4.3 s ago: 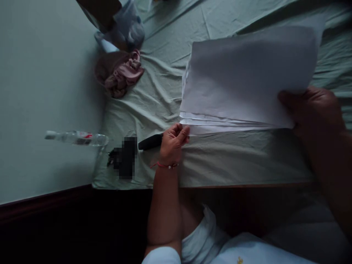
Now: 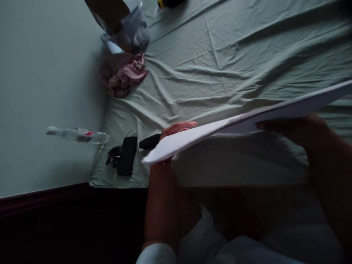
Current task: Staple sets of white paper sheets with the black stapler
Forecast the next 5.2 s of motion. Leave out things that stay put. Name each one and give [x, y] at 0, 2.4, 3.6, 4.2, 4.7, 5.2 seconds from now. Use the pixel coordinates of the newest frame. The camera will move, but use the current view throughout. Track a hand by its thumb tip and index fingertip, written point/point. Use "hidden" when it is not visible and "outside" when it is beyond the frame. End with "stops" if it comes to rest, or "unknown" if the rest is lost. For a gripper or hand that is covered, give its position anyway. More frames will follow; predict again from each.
stack of white paper sheets: [239, 123] [236, 102] [233, 97] [232, 86] [233, 105] [224, 110]
right hand: [256, 125]/[266, 116] [253, 124]/[260, 119] [259, 117]/[265, 119] [261, 120]/[275, 119] unknown

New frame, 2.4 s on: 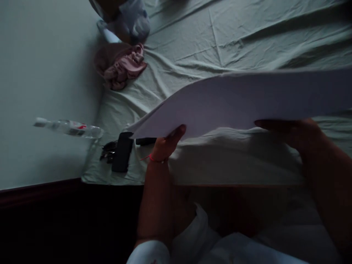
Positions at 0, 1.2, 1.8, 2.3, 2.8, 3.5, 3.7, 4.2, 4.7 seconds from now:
stack of white paper sheets: [239, 101] [236, 95] [236, 84] [235, 104] [226, 109] [232, 102] [228, 108] [234, 104] [244, 90]
left hand: [183, 126]/[180, 120] [189, 129]/[188, 136] [185, 134]/[178, 130] [190, 132]/[187, 127] [193, 137]/[189, 128] [196, 140]/[190, 150] [191, 141]/[183, 151] [192, 136]/[188, 135] [183, 129]/[177, 128]
right hand: [255, 124]/[261, 119] [262, 118]/[267, 119] [264, 120]/[277, 120] unknown

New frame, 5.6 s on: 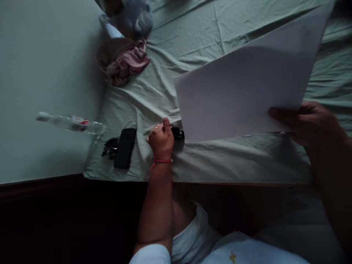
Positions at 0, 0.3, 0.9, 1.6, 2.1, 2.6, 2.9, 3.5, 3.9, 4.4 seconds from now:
stack of white paper sheets: [246, 89] [243, 94] [244, 95] [241, 96] [240, 98] [244, 93] [246, 88] [244, 100] [243, 107] [244, 108]
black stapler: [173, 134] [178, 133] [176, 133] [183, 135] [187, 134] [172, 131] [157, 132] stops
left hand: [165, 118]/[171, 131] [172, 117]/[176, 130] [177, 121]/[180, 132] [180, 119]/[181, 111] [180, 119]/[180, 116] [167, 118]/[166, 115] [160, 112]/[164, 107] [197, 118]/[192, 114] [197, 119]/[194, 117] [194, 117]/[191, 118]
right hand: [268, 113]/[276, 117] [266, 114]/[273, 117] [262, 114]/[270, 114] [262, 114]/[269, 116] [262, 116]/[266, 115] [264, 113]/[268, 112] [270, 109]/[278, 113] [277, 108]/[278, 102] [279, 106]/[281, 103] [282, 108]/[280, 105]

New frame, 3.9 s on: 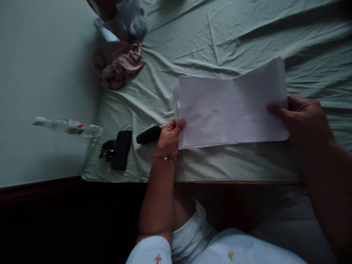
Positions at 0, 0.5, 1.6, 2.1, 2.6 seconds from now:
left hand: [189, 121]/[186, 119] [187, 119]/[184, 120] [182, 117]/[181, 117] stops

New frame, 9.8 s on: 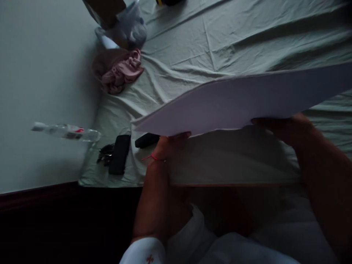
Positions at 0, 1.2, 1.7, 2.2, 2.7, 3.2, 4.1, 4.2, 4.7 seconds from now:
stack of white paper sheets: [237, 103] [238, 82] [224, 96] [228, 105] [233, 99] [232, 99] [230, 100] [238, 94] [243, 89]
black stapler: [149, 139] [149, 139] [149, 139] [149, 139] [150, 137] [160, 135] [166, 138] [167, 138] [160, 164]
left hand: [187, 132]/[182, 130] [187, 122]/[182, 138] [189, 126]/[180, 141] [190, 133]/[186, 136] [155, 126]/[156, 128] [154, 127]/[158, 132] [171, 139]/[169, 132] [168, 143]/[168, 135] [163, 168]/[162, 160]
right hand: [253, 122]/[260, 113] [263, 109]/[270, 107] [262, 100]/[268, 117] [255, 118]/[255, 123] [255, 115]/[259, 120] [253, 114]/[256, 118] [254, 115]/[258, 119] [259, 113]/[263, 115] [267, 110]/[269, 112]

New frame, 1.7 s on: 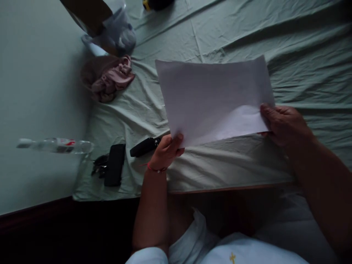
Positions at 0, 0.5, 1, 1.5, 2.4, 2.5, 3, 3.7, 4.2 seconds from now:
stack of white paper sheets: [217, 101] [222, 109] [227, 103] [225, 102] [224, 104] [231, 98] [236, 92] [253, 77] [248, 79]
black stapler: [145, 147] [145, 147] [146, 146] [157, 142] [163, 144] [164, 145] [158, 172] [169, 135] [185, 173]
left hand: [184, 133]/[176, 148] [186, 139]/[183, 142] [150, 134]/[152, 136] [150, 134]/[154, 139] [168, 145]/[165, 139] [165, 150]/[164, 142] [161, 175]/[160, 167] [173, 141]/[168, 133] [185, 178]/[186, 168]
right hand: [254, 102]/[262, 119] [249, 122]/[250, 125] [249, 118]/[253, 122] [247, 117]/[250, 120] [248, 118]/[252, 120] [252, 115]/[257, 117] [260, 113]/[263, 113] [273, 103]/[281, 106] [272, 106]/[278, 107]

